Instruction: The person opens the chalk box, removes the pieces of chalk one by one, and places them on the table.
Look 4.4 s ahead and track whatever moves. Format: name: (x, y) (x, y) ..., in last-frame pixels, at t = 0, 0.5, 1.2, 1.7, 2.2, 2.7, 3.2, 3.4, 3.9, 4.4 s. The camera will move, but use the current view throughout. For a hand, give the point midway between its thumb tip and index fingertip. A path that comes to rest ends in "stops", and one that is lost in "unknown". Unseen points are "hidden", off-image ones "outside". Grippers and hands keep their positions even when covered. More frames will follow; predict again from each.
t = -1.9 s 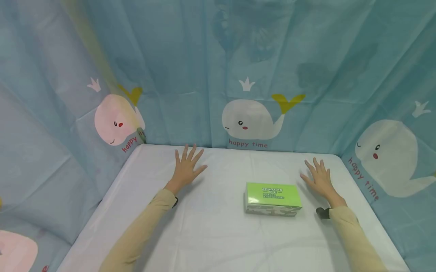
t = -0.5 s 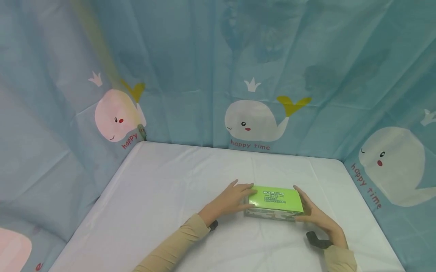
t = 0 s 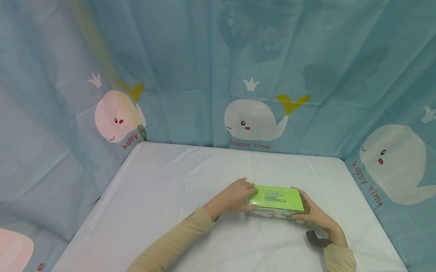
left hand: (253, 201) (252, 202) (252, 202) (252, 202) (254, 201) (252, 194) (246, 183) (247, 181) (246, 170) (262, 181)
right hand: (290, 204) (290, 204) (290, 204) (291, 204) (291, 203) (291, 205) (290, 204) (290, 203) (290, 202) (288, 188)

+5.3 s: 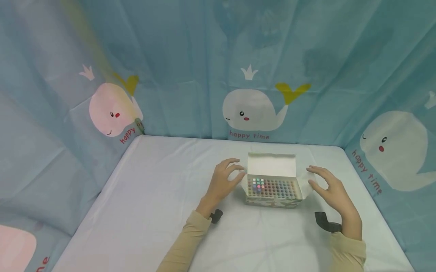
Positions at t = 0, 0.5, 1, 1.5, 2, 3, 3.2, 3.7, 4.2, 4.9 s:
white chalk stick: (262, 180) (262, 180) (262, 180) (262, 180) (262, 180) (262, 180) (262, 180) (263, 177) (253, 174) (224, 176)
left hand: (240, 173) (231, 180) (241, 193) (243, 194) (244, 192) (259, 181) (259, 181) (260, 176) (247, 167) (218, 169)
right hand: (306, 177) (310, 188) (300, 199) (299, 199) (296, 195) (269, 188) stops

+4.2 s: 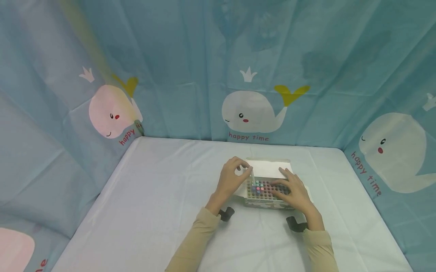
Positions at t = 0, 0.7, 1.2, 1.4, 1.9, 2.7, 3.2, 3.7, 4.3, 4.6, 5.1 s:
white chalk stick: (252, 176) (223, 178) (216, 192) stops
left hand: (246, 169) (217, 171) (211, 183) (212, 184) (212, 184) (212, 179) (226, 174) (249, 185) (258, 186) stops

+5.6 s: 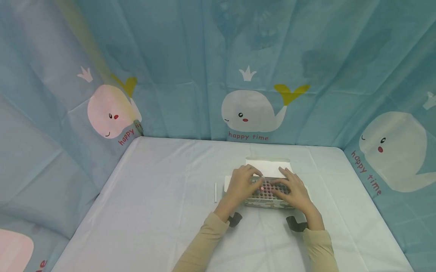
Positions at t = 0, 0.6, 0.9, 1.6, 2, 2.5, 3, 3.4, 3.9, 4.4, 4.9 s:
green chalk stick: (262, 181) (246, 177) (235, 180) (213, 183) (211, 189) (211, 192) stops
left hand: (259, 178) (241, 172) (230, 171) (210, 173) (207, 181) (206, 184) (207, 182) (212, 175) (234, 178) (254, 188) (260, 189)

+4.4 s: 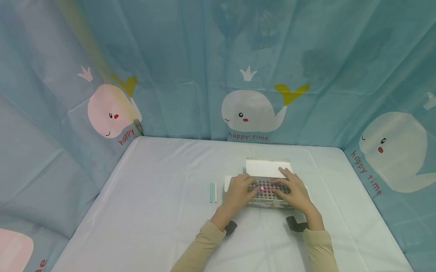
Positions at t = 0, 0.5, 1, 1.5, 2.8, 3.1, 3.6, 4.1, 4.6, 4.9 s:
pink chalk stick: (262, 188) (262, 188) (262, 188) (264, 184) (238, 181) (229, 181) (214, 184) (208, 190) stops
left hand: (255, 188) (260, 189) (259, 190) (263, 183) (235, 173) (228, 173) (213, 174) (206, 181) stops

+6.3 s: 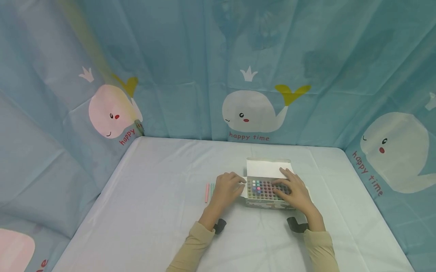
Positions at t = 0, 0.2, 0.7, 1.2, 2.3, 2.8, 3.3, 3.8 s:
blue chalk stick: (259, 192) (259, 192) (259, 192) (260, 190) (254, 186) (236, 184) (217, 183) (203, 191)
left hand: (240, 185) (247, 189) (256, 193) (257, 193) (252, 179) (234, 175) (215, 173) (202, 178)

